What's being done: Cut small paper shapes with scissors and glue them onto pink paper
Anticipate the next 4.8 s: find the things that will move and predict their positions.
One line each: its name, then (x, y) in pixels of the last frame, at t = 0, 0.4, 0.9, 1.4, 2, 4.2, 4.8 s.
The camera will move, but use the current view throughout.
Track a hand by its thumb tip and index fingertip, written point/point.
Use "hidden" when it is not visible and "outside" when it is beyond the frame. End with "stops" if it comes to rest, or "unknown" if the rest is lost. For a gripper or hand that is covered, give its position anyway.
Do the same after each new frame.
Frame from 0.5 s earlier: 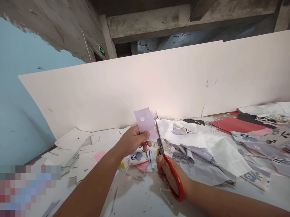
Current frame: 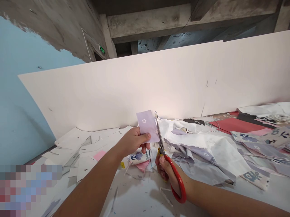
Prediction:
pink paper with lilac floral backing: (148, 126) (148, 126) (149, 128) (148, 128) (150, 131) (153, 136) (154, 138)
left hand: (152, 135)/(149, 142) (152, 135)/(149, 143) (153, 138)/(149, 145) (153, 138)/(148, 147) (151, 142)/(146, 152) (154, 151)/(149, 160) (156, 155)/(151, 165)
right hand: (160, 156)/(159, 167) (159, 153)/(165, 170) (160, 154)/(160, 167) unknown

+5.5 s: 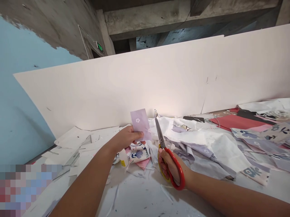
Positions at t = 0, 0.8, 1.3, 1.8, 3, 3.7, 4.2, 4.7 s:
red and yellow scissors: (163, 146) (155, 154) (155, 155) hidden (154, 157) (184, 114) (198, 125) (183, 121)
pink paper with lilac floral backing: (140, 124) (138, 146) (141, 147) (151, 189) (161, 216) stops
large white cloth: (195, 137) (195, 137) (195, 137) (195, 137) (195, 137) (179, 136) (185, 137) (173, 136)
lilac floral cloth: (199, 156) (199, 156) (199, 156) (199, 156) (199, 156) (203, 156) (207, 163) (221, 168)
left hand: (144, 134)/(145, 138) (143, 134)/(147, 129) (147, 135)/(145, 123) (139, 166)/(138, 169) outside/(158, 188) outside/(157, 191) outside/(156, 188) (179, 168)/(169, 156)
right hand: (160, 148)/(161, 162) (162, 165)/(163, 164) (162, 164)/(163, 163) unknown

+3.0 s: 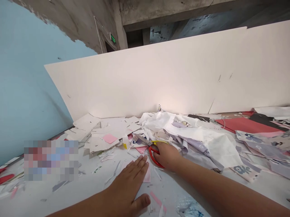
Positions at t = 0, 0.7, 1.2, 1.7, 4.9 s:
red and yellow scissors: (151, 145) (182, 109) (195, 120) (178, 115) (198, 111)
large white cloth: (190, 132) (175, 128) (181, 131) (168, 127) (173, 124)
left hand: (151, 203)/(150, 166) (151, 204)/(149, 168) (149, 202)/(148, 165) (166, 150)/(161, 142) (148, 138)/(146, 140)
right hand: (157, 152)/(157, 151) (176, 119)/(180, 121) (195, 129)/(199, 128) (175, 126)/(176, 128) (193, 115)/(203, 116)

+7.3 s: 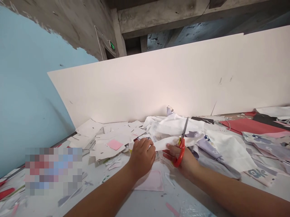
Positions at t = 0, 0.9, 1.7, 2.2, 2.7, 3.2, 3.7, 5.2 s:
red and yellow scissors: (182, 142) (176, 139) (176, 140) (165, 148) (180, 171) (166, 161) (166, 156) (166, 158)
left hand: (151, 151)/(153, 154) (153, 151)/(152, 150) (151, 144)/(150, 147) (150, 143)/(150, 145) (148, 141)/(147, 143) (147, 140)/(145, 142) stops
right hand: (165, 143)/(170, 144) (163, 146)/(170, 148) (169, 139)/(171, 147) (164, 148)/(166, 160) (183, 153)/(188, 201) (167, 149)/(166, 180) (168, 149)/(166, 175) (165, 154)/(171, 174)

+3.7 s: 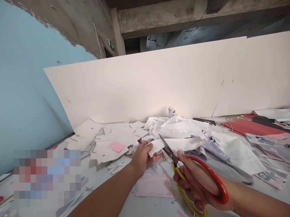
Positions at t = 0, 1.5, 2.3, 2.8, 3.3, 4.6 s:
red and yellow scissors: (176, 160) (176, 162) (174, 157) (173, 156) stops
left hand: (154, 144)/(152, 146) (152, 144)/(151, 144) (151, 144)/(150, 145) (152, 142)/(152, 151) (154, 144)/(154, 154) (155, 146)/(154, 155)
right hand: (178, 151)/(179, 180) (174, 157)/(183, 179) (176, 148)/(177, 174) (176, 148)/(179, 172) (171, 151)/(179, 171) (172, 146)/(173, 169)

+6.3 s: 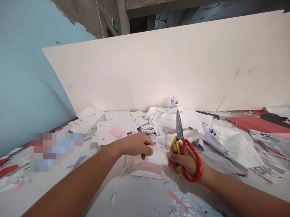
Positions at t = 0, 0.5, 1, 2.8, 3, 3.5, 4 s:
red and yellow scissors: (180, 139) (181, 141) (181, 141) (169, 146) stops
small white fabric piece: (158, 156) (145, 165) (144, 166) (164, 159) (160, 158) (158, 156) (157, 160)
left hand: (150, 152)/(149, 155) (139, 163)/(135, 159) (139, 166)/(134, 159) (164, 170)/(158, 159) (161, 164)/(160, 165) (151, 156)/(151, 158) unknown
right hand: (167, 154)/(177, 153) (168, 155)/(178, 154) (169, 153)/(177, 154) (159, 160)/(163, 169) (159, 161)/(162, 169) (162, 155)/(162, 160) (159, 159)/(160, 162)

